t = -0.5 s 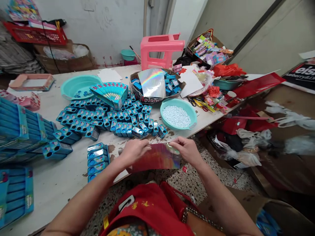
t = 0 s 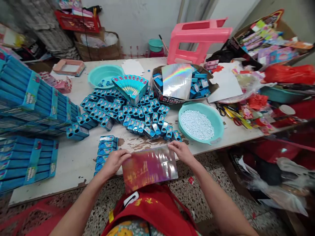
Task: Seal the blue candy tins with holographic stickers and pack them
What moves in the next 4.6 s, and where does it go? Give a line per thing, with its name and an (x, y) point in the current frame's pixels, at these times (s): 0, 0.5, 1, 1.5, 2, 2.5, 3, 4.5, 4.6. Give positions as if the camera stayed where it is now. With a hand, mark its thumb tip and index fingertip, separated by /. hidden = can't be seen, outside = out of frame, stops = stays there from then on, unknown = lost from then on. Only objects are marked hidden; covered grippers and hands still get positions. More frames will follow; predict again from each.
holographic sticker sheet: (150, 168) (152, 134) (148, 136) (141, 128) stops
left hand: (131, 154)/(130, 159) (141, 120)/(138, 114) (151, 118)/(150, 122) (147, 114)/(146, 117) (129, 139)/(130, 142) (91, 144)/(93, 144) (99, 149)/(100, 148) (146, 115)/(146, 113) (146, 114)/(145, 113)
right hand: (169, 145)/(168, 148) (162, 117)/(163, 120) (160, 122)/(157, 117) (164, 123)/(165, 124) (134, 135)/(137, 137) (103, 143)/(105, 146) (108, 144)/(108, 142) (151, 118)/(151, 118) (152, 117)/(152, 118)

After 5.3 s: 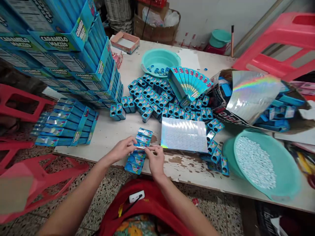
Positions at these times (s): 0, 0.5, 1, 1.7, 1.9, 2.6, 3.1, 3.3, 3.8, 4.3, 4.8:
left hand: (138, 148)/(138, 147) (132, 142)/(133, 142) (134, 143)/(134, 143) (191, 124)/(188, 119) (192, 123)/(189, 119) (191, 125)/(189, 119) (191, 125)/(189, 119) (191, 126)/(189, 119) (200, 132)/(197, 120) (137, 158)/(136, 160) (131, 149)/(130, 149)
right hand: (148, 148)/(148, 149) (143, 146)/(142, 147) (146, 145)/(149, 144) (199, 124)/(200, 117) (195, 127)/(196, 121) (199, 126)/(197, 121) (198, 126)/(196, 123) (199, 125)/(198, 124) (219, 142)/(220, 143) (146, 157)/(147, 160) (139, 153)/(140, 155)

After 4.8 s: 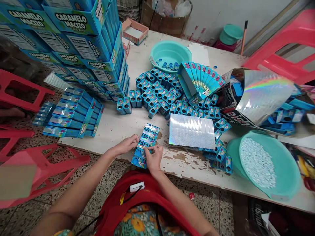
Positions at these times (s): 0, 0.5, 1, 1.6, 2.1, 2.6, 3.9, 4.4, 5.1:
left hand: (139, 143)/(138, 143) (148, 128)/(147, 129) (197, 122)/(193, 115) (207, 122)/(204, 113) (179, 136)/(177, 134) (180, 132)/(179, 132) (194, 121)/(192, 114) (181, 146)/(179, 151) (138, 150)/(137, 150)
right hand: (147, 147)/(148, 149) (161, 146)/(163, 144) (201, 121)/(202, 114) (226, 130)/(221, 132) (217, 123)/(213, 123) (208, 116)/(211, 116) (213, 125)/(213, 125) (188, 147)/(188, 148) (145, 154)/(145, 156)

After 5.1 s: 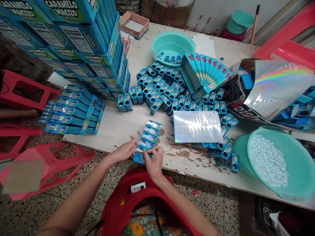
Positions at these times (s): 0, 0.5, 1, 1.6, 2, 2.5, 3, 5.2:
display tray filled with blue candy tins: (148, 142) (148, 142) (148, 142) (148, 142) (148, 142) (148, 142) (148, 142) outside
left hand: (139, 147)/(138, 147) (140, 148)/(139, 147) (145, 128)/(141, 126) (194, 119)/(191, 111) (196, 118)/(193, 110) (161, 139)/(158, 143) (133, 159)/(133, 156) unknown
right hand: (146, 151)/(146, 153) (149, 151)/(154, 152) (175, 143)/(175, 141) (200, 116)/(198, 110) (219, 120)/(221, 121) (170, 141)/(169, 143) (141, 161)/(141, 164) (8, 107)/(65, 98)

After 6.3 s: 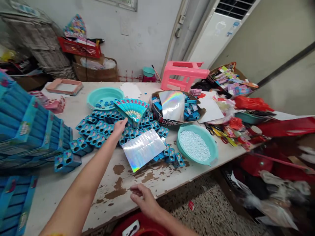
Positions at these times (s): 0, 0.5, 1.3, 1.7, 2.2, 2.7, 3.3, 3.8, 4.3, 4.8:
stack of nested teal display trays: (132, 110) (142, 109) (127, 113) (126, 112) (138, 116) (149, 119) stops
teal display tray with white inside: hidden (131, 105) (85, 172) (95, 187) (95, 187) (95, 187) (95, 187) (106, 180) (113, 177) (118, 175)
teal display tray with white inside: hidden hidden hidden hidden (133, 118) (51, 221) (54, 183) stops
left hand: (128, 121)/(127, 124) (145, 116)/(142, 117) (105, 177)/(105, 185) (119, 126)/(120, 128) (144, 123)/(145, 129) (68, 216)/(70, 217) (106, 151)/(97, 142) (104, 144)/(101, 139) (102, 150)/(101, 146) (90, 156)/(93, 155)
right hand: (133, 197)/(132, 190) (154, 123)/(156, 121) (147, 125)/(150, 122) (127, 124)/(127, 115) (141, 115)/(144, 109) (153, 122)/(155, 111) (106, 187)/(106, 182) (119, 180)/(118, 177) (126, 177)/(125, 175) (130, 175)/(129, 174)

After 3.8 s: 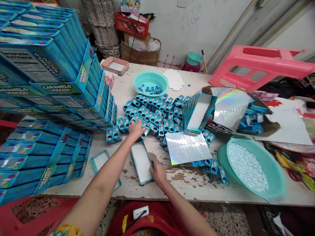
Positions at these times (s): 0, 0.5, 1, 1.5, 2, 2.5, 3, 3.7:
teal display tray with white inside: (142, 163) (149, 162) (153, 162) stops
bunch of three blue candy tins: (139, 130) (139, 131) (139, 132) (150, 146) stops
left hand: (144, 129)/(141, 123) (142, 134)/(141, 129) (135, 137)/(137, 137) (145, 152)/(149, 150) (150, 145)/(147, 141) (142, 139)/(142, 136) (146, 148)/(141, 141) (120, 138)/(106, 130)
right hand: (153, 167)/(152, 163) (159, 167)/(158, 164) (163, 166)/(161, 164) (162, 167)/(159, 166) (147, 163)/(160, 144) (148, 159)/(159, 140) (150, 158)/(161, 141) (153, 157)/(159, 145)

